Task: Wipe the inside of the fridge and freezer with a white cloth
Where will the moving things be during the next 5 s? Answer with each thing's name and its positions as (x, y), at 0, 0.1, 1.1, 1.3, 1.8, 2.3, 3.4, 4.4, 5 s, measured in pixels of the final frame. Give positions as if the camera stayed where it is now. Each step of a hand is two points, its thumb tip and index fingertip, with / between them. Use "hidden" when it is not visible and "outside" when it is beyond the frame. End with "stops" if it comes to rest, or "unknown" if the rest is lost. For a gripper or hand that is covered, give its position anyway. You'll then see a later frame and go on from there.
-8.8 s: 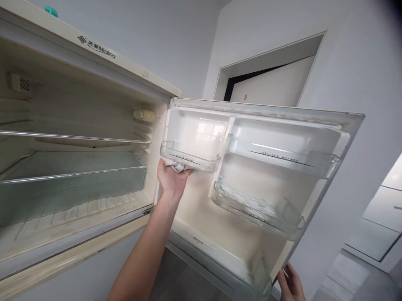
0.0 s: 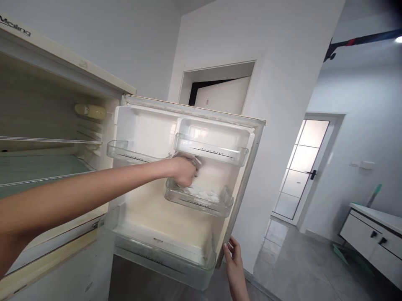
white cloth: (190, 163) (190, 163) (202, 182) (167, 196) (200, 166) (226, 176) (211, 181) (172, 187) (199, 197)
left hand: (185, 182)/(188, 185) (184, 182)/(186, 186) (197, 161)/(203, 163) (151, 170)/(159, 171) (195, 178)/(208, 171) (227, 180)/(231, 187) (212, 171)/(209, 175) (155, 209)/(172, 204) (204, 227)/(214, 216)

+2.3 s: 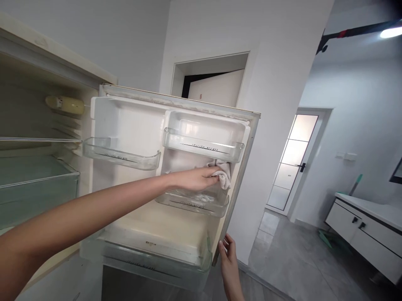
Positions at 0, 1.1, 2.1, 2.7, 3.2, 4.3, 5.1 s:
white cloth: (220, 174) (204, 181) (162, 188) (192, 198) (206, 238) (199, 221) (166, 226)
left hand: (221, 179)/(226, 186) (205, 169)/(202, 174) (143, 213)/(162, 207) (197, 230)/(208, 218) (188, 267)/(193, 244) (178, 202)/(199, 193) (156, 216)/(159, 210)

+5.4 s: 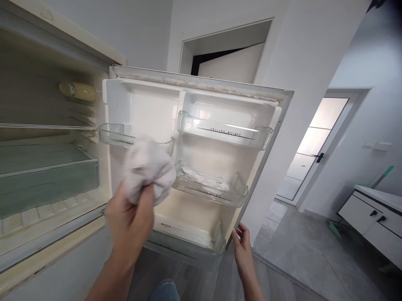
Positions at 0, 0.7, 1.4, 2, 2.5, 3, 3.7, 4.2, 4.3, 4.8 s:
white cloth: (150, 171) (124, 183) (129, 162) (147, 171) (161, 185) (169, 196) (215, 209) (218, 207) (219, 207) (187, 199)
left hand: (149, 187)/(148, 180) (119, 185)/(115, 174) (143, 168)/(132, 152) (150, 191)/(155, 170) (158, 207)/(170, 195) (161, 208)/(175, 204) (203, 220)/(216, 218) (216, 211)/(226, 199) (215, 215)/(225, 202) (182, 206)/(194, 198)
right hand: (234, 229)/(236, 223) (235, 229)/(236, 224) (242, 221)/(240, 216) (237, 218)/(232, 211) (237, 217)/(232, 210) unknown

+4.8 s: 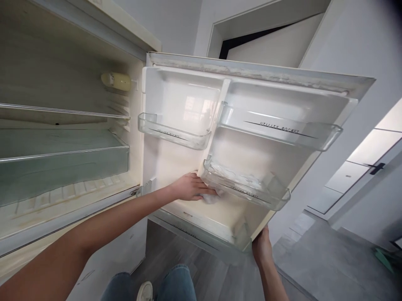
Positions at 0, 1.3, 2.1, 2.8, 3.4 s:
white cloth: (210, 194) (160, 181) (177, 208) (225, 242) (242, 240)
left hand: (205, 200)/(218, 195) (164, 189)/(161, 176) (172, 208)/(171, 208) (227, 239)/(226, 238) (239, 240)/(242, 246)
right hand: (262, 220)/(254, 213) (263, 227)/(254, 218) (266, 227)/(254, 217) stops

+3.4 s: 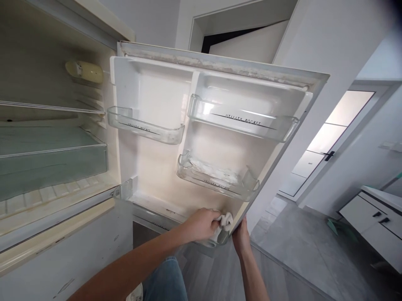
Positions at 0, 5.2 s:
white cloth: (221, 224) (118, 261)
left hand: (218, 225)/(222, 229) (97, 241)/(121, 216)
right hand: (243, 213)/(230, 207) (118, 296)/(125, 265)

